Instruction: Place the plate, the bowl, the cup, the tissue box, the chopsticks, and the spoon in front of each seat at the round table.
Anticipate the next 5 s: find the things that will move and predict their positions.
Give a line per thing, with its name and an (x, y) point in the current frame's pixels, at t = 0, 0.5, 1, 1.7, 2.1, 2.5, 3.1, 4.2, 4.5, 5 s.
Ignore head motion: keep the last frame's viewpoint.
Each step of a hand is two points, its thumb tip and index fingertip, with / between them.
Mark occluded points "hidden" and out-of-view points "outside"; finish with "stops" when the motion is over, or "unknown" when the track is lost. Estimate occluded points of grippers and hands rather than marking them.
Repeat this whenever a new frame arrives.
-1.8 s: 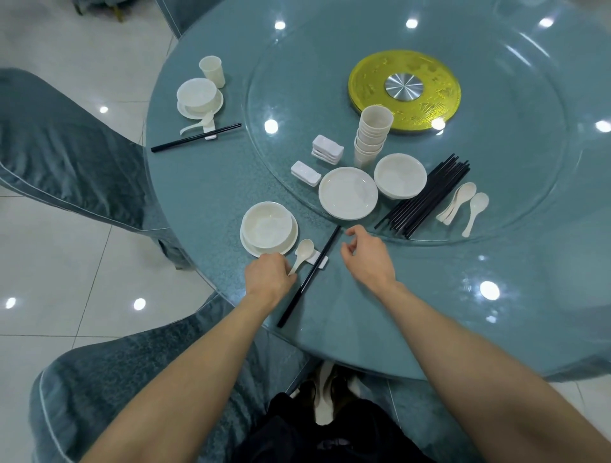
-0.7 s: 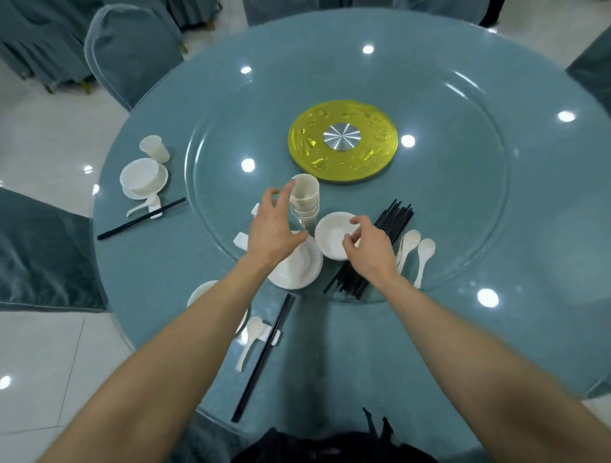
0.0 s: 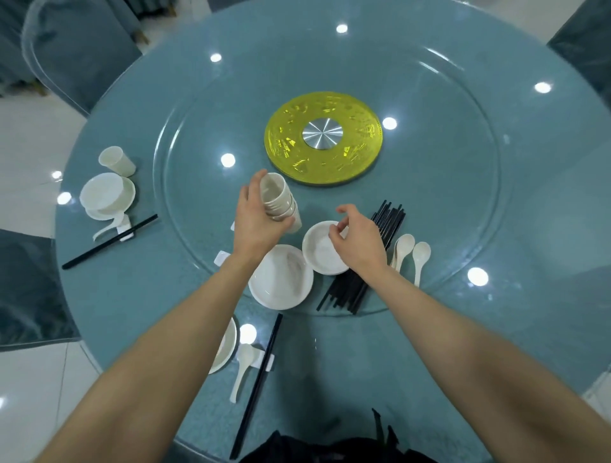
small white cup: hidden (307, 218) (334, 211) (342, 211) (303, 234) (230, 267) (173, 284) (174, 294) stops
left hand: (294, 220)/(267, 175) (295, 212)/(261, 170) (292, 211)/(263, 163) (302, 233)/(271, 179) (278, 239)/(255, 205) (230, 279)/(219, 254) (187, 291)/(161, 277) (186, 295)/(155, 271) (192, 311)/(163, 284) (206, 383)/(182, 338)
right hand: (333, 225)/(339, 210) (290, 232)/(302, 205) (333, 228)/(345, 199) (339, 230)/(352, 203) (296, 258)/(307, 227) (231, 293)/(233, 259) (226, 281)/(229, 253) (228, 284)/(231, 251) (227, 302)/(239, 262) (255, 373)/(275, 320)

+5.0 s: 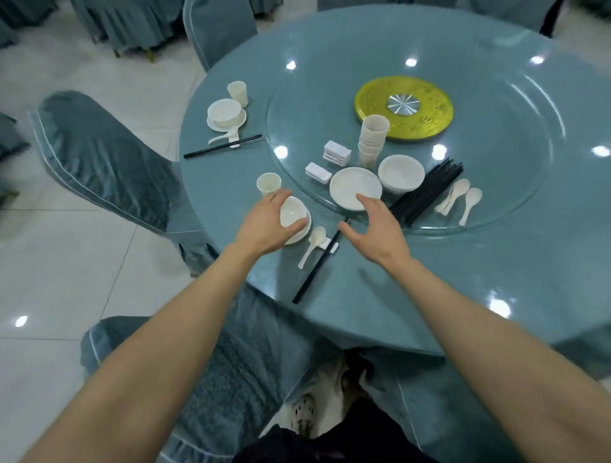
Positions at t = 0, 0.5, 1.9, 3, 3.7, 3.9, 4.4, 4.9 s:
left hand: (307, 219)/(291, 191) (365, 277)/(346, 240) (569, 372)/(524, 320) (608, 336)/(553, 307) (600, 278)/(547, 263) (557, 263)/(512, 253) (468, 256)/(436, 251) (469, 262)/(438, 252)
right hand: (342, 222)/(360, 196) (416, 294)/(443, 259) outside outside outside (602, 246)/(578, 213) (495, 219)/(485, 194) (472, 221)/(471, 195)

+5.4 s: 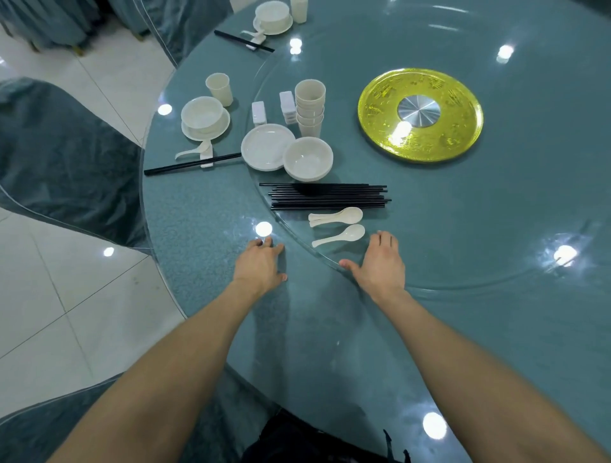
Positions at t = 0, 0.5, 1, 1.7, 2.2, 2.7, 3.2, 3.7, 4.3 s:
small white plate: (267, 147) (267, 147) (267, 147) (267, 147) (267, 147) (333, 223) (333, 226) (277, 252) (265, 279)
left hand: (288, 276)/(281, 243) (284, 276)/(280, 245) (267, 233)/(262, 222) (266, 226)/(277, 204) (282, 227)/(287, 210) (312, 230)/(301, 218) (301, 220)/(304, 209) (247, 248)/(248, 238) (244, 263)/(241, 250)
right hand: (342, 262)/(376, 240) (383, 260)/(403, 246) (391, 233)/(400, 220) (387, 219)/(397, 207) (383, 227)/(391, 214) (354, 248)/(357, 256) (362, 249)/(365, 258) (309, 258)/(311, 246) (300, 276)/(306, 263)

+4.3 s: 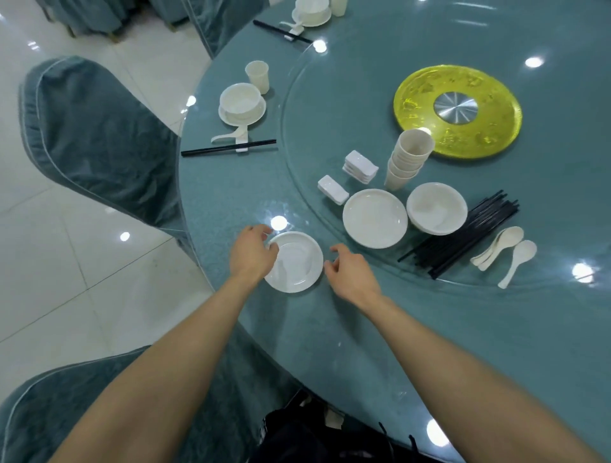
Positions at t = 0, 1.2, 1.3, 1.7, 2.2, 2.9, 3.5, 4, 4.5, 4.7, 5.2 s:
small white bowl: (436, 208) (462, 201) (463, 201) (461, 202) (466, 197) (312, 232) (291, 256) stops
white rectangular chopstick rest: (361, 163) (361, 163) (361, 163) (361, 163) (361, 163) (361, 163) (361, 163) (361, 163) (361, 163) (368, 170) (366, 190)
left hand: (273, 245)/(271, 233) (413, 212)/(408, 203) (413, 210)/(409, 205) (416, 208)/(417, 201) (416, 194)/(419, 187) (284, 228)/(285, 221) (270, 247)/(266, 239) (307, 200)/(304, 187) (353, 176)/(362, 153) (353, 180)/(364, 165) (354, 202)/(360, 184)
right hand: (328, 261)/(333, 250) (452, 223)/(465, 223) (456, 221)/(465, 223) (458, 220)/(463, 219) (478, 210)/(476, 206) (338, 238)/(339, 228) (315, 256)/(324, 248) (360, 210)/(364, 206) (381, 199)/(385, 194) (382, 201)/(385, 195) (368, 206)/(381, 190)

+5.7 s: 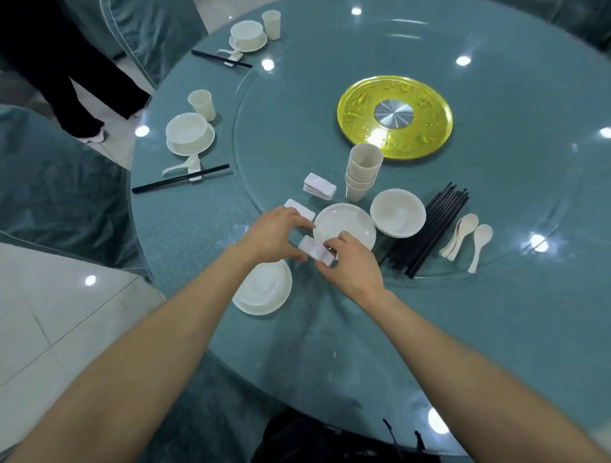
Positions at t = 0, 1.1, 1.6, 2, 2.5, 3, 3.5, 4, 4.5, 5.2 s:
white rectangular chopstick rest: (316, 250) (312, 307) stops
pair of black chopsticks: hidden hidden hidden hidden hidden (452, 231) (418, 238) (352, 261) (334, 285) (309, 335)
left hand: (309, 257)/(313, 228) (307, 257)/(309, 241) (382, 267)/(380, 265) (415, 267)/(404, 259) (411, 267)/(402, 266) (412, 257)/(409, 261) (370, 283)/(364, 285) (324, 317)/(317, 314) (307, 347)/(298, 340) (299, 389)/(290, 390)
right hand: (319, 257)/(326, 250) (330, 301)/(337, 282) (420, 283)/(418, 276) (448, 282)/(443, 275) (454, 281)/(448, 276) (444, 252)/(437, 256) (405, 238)/(395, 241) (348, 256)/(341, 261) (331, 280)/(327, 286) (311, 342)/(313, 336)

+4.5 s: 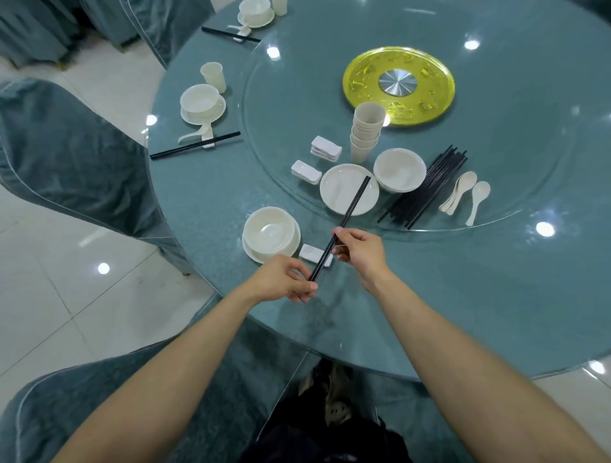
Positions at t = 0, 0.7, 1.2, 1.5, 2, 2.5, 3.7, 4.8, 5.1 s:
pair of black chopsticks: (340, 229) (317, 278) (319, 276) (318, 278) stops
white ceramic spoon: (478, 199) (478, 199) (478, 199) (478, 199) (478, 199) (478, 199) (475, 202) (302, 233) (306, 252)
left hand: (316, 287)/(307, 284) (308, 328)/(299, 331) (311, 328)/(296, 318) (306, 313)/(298, 309) (304, 313)/(297, 311) (332, 251)/(327, 252) (386, 223)/(383, 227) (300, 256)/(298, 255) (296, 274)/(296, 279)
right hand: (337, 230)/(334, 238) (319, 289)/(320, 285) (324, 289)/(323, 286) (325, 292)/(323, 289) (326, 290)/(322, 288) (380, 251)/(375, 249) (452, 224)/(456, 235) (330, 273)/(339, 267) (343, 279)/(352, 275)

